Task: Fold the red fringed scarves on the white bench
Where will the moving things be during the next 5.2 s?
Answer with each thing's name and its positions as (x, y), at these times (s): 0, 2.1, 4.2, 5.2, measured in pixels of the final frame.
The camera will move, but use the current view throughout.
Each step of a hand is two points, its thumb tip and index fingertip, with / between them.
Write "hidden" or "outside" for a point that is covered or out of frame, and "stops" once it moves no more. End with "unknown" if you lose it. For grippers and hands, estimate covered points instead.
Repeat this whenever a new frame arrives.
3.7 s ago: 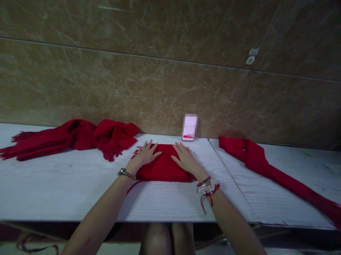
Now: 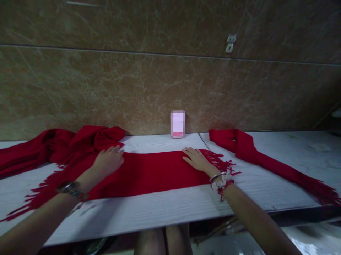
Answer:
red fringed scarf: (147, 173) (127, 174) (128, 172) (123, 173)
right hand: (184, 158)/(182, 151) (216, 153)/(209, 150) (230, 163)/(222, 162) (236, 166)/(231, 165)

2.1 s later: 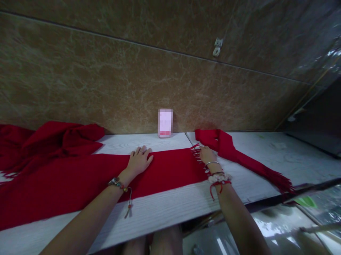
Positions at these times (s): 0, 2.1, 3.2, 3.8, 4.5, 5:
red fringed scarf: (107, 178) (107, 176) (102, 178) (107, 175) (124, 176) (120, 179)
left hand: (151, 156)/(150, 151) (162, 167)/(165, 159) (160, 166)/(161, 157) (155, 162)/(153, 153) (111, 161)/(113, 158) (90, 164)/(91, 164)
right hand: (202, 152)/(195, 149) (214, 161)/(207, 161) (219, 164)/(214, 163) (165, 154)/(163, 150) (171, 152)/(168, 149) (187, 152)/(184, 154)

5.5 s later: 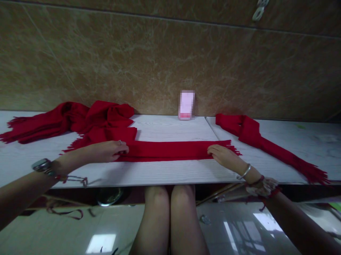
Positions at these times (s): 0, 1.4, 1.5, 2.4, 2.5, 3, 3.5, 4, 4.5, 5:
red fringed scarf: (149, 151) (140, 149) (140, 148) (141, 148) (141, 148) (139, 150) (139, 149) (139, 150) (139, 147) (150, 147)
left hand: (118, 155)/(124, 158) (169, 161)/(175, 153) (164, 157)/(176, 154) (149, 160)/(171, 159) (151, 160)/(171, 159) (181, 161)/(187, 154) (185, 157)/(190, 154) (182, 160)/(190, 155) (168, 158)/(174, 151) (131, 145)/(137, 135)
right hand: (213, 154)/(206, 156) (213, 155)/(200, 150) (214, 151)/(201, 147) (214, 155)/(203, 153) (215, 155)/(203, 153) (196, 154)/(191, 145) (209, 146)/(205, 137) (222, 147)/(219, 141) (192, 151)/(188, 143) (202, 147)/(198, 140)

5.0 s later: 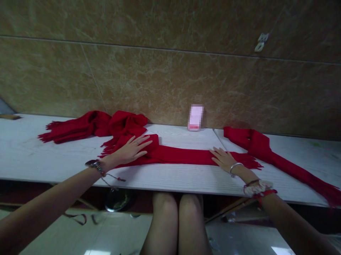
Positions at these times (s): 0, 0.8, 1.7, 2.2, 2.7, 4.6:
left hand: (147, 151)/(152, 142) (115, 140)/(118, 135) (89, 152)/(97, 149) (90, 152)/(98, 149) (90, 147)/(95, 142) unknown
right hand: (211, 158)/(207, 151) (160, 165)/(156, 152) (166, 165)/(162, 156) (166, 165)/(162, 157) (168, 164)/(163, 157) (176, 159)/(167, 156)

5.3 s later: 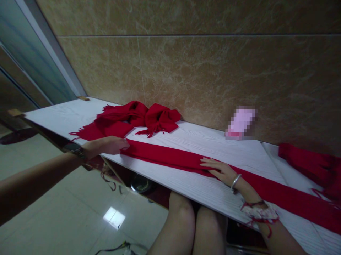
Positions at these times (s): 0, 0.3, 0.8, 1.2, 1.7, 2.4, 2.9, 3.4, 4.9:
red fringed scarf: (189, 161) (189, 162) (188, 163) (187, 163) (184, 162) (189, 163) (187, 162) (178, 157) (183, 161)
right hand: (208, 170)/(198, 166) (208, 171)/(195, 163) (207, 171)/(194, 165) (206, 174)/(194, 169) (201, 176)/(191, 169) (203, 172)/(195, 168) (209, 174)/(209, 160) (255, 181)/(253, 168) (204, 170)/(198, 158)

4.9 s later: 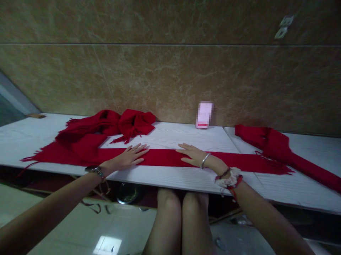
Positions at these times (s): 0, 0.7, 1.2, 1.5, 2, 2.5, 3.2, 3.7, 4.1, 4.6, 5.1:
red fringed scarf: (163, 157) (157, 158) (160, 158) (161, 158) (162, 157) (155, 157) (158, 154) (163, 156) (165, 157) (161, 157) (159, 157)
left hand: (143, 159)/(149, 150) (110, 159)/(117, 152) (125, 159)/(131, 151) (130, 158)/(135, 149) (145, 157)/(150, 150) (142, 156)/(150, 150) (212, 162)/(216, 155) (229, 158)/(233, 155) (228, 156)/(226, 156) (227, 156)/(226, 155) (226, 154)/(227, 151)
right hand: (181, 160)/(175, 152) (152, 163)/(146, 156) (138, 164)/(135, 156) (149, 162)/(145, 154) (181, 159)/(176, 151) (236, 161)/(231, 153) (241, 162)/(236, 153) (240, 170)/(231, 166) (235, 167)/(229, 165) (234, 162)/(231, 162) (238, 161)/(233, 160)

